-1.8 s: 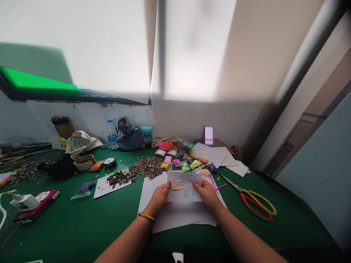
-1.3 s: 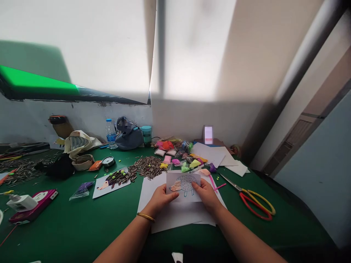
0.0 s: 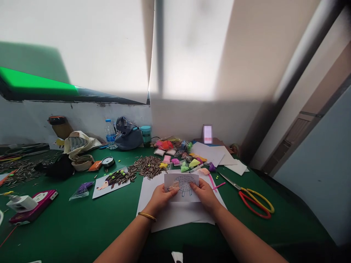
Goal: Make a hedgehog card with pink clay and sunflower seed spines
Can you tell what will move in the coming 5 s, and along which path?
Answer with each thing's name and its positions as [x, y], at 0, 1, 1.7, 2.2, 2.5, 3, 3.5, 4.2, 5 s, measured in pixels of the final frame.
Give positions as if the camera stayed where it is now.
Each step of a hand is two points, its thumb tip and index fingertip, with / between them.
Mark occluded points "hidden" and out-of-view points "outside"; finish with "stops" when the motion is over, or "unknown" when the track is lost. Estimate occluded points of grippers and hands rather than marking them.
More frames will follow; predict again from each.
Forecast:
left hand: [179, 190]/[178, 187] [175, 185]/[175, 185] [176, 187]/[176, 187] [176, 185]/[176, 187] [177, 186]/[176, 183] [177, 182]/[176, 180] [181, 183]/[179, 178] [180, 181]/[179, 177] [180, 179]/[180, 178]
right hand: [190, 183]/[187, 180] [191, 181]/[188, 179] [192, 180]/[189, 178] [191, 181]/[187, 179] [190, 183]/[187, 180] [193, 182]/[188, 179] [198, 183]/[192, 179] stops

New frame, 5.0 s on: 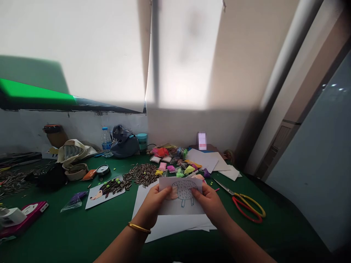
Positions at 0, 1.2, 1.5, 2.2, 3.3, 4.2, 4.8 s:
left hand: [174, 186]/[174, 185] [174, 188]/[175, 188] [173, 188]/[173, 186] [172, 191]/[172, 187] [176, 196]/[174, 189] [173, 193]/[173, 191] [172, 191]/[172, 190]

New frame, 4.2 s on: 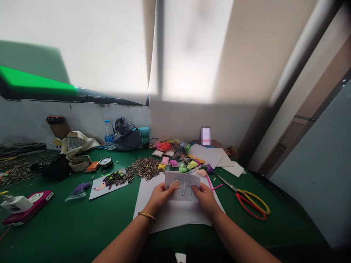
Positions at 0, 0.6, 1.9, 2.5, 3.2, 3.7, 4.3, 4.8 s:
hedgehog drawing card with pink clay face: [183, 186] [184, 184] [184, 184] [184, 184] [183, 186] [184, 186] [178, 175] [171, 177]
left hand: [176, 187]/[176, 185] [175, 185]/[175, 184] [172, 183]/[171, 187] [171, 183]/[171, 186] [173, 185]/[173, 183] [172, 183]/[173, 184] [174, 185]/[172, 180] [175, 187]/[175, 185]
right hand: [192, 185]/[189, 183] [193, 184]/[189, 182] [193, 184]/[189, 182] [193, 184]/[189, 182] [193, 185]/[188, 182] [195, 184]/[189, 181] [181, 190]/[178, 186] [185, 182]/[182, 183]

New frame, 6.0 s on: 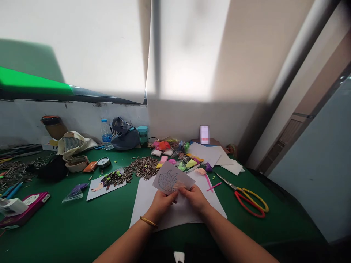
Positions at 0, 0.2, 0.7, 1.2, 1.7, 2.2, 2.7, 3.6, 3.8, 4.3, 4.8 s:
left hand: [179, 192]/[177, 192] [181, 192]/[178, 194] [179, 191]/[177, 192] [180, 193]/[177, 191] [175, 187]/[175, 182] [176, 187]/[176, 182] [177, 189]/[176, 186] [179, 190]/[178, 186] [177, 189]/[176, 186] [177, 187]/[175, 183] [176, 187]/[174, 183]
right hand: [180, 188]/[175, 186] [178, 190]/[174, 184] [181, 187]/[177, 182] [182, 186]/[178, 182] [182, 187]/[179, 181] [181, 187]/[177, 183] [179, 189]/[175, 186] [178, 190]/[175, 186] [179, 190]/[174, 187] [177, 192]/[173, 188] [175, 195]/[172, 191]

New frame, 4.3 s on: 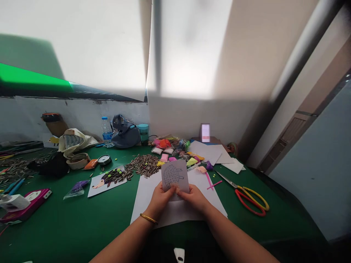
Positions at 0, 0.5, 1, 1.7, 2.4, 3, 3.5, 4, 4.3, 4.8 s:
left hand: [177, 185]/[175, 181] [177, 185]/[175, 181] [178, 186]/[176, 184] [177, 186]/[176, 185] [176, 185]/[176, 187] [176, 185]/[177, 188] [177, 186]/[176, 189] [176, 185]/[177, 187] stops

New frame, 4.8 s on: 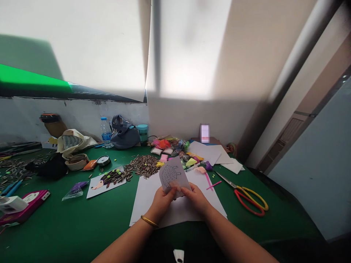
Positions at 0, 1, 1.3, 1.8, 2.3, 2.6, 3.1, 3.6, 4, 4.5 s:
hedgehog drawing card with pink clay face: [174, 177] [174, 177] [172, 177] [176, 179] [176, 178] [176, 178] [176, 181] stops
left hand: [178, 187]/[178, 186] [177, 186]/[177, 186] [179, 189]/[177, 187] [180, 190]/[180, 186] [181, 190]/[180, 185] [180, 190]/[180, 185] [181, 191]/[181, 186] [183, 192]/[182, 189] [179, 188]/[180, 188] [177, 186]/[178, 185]

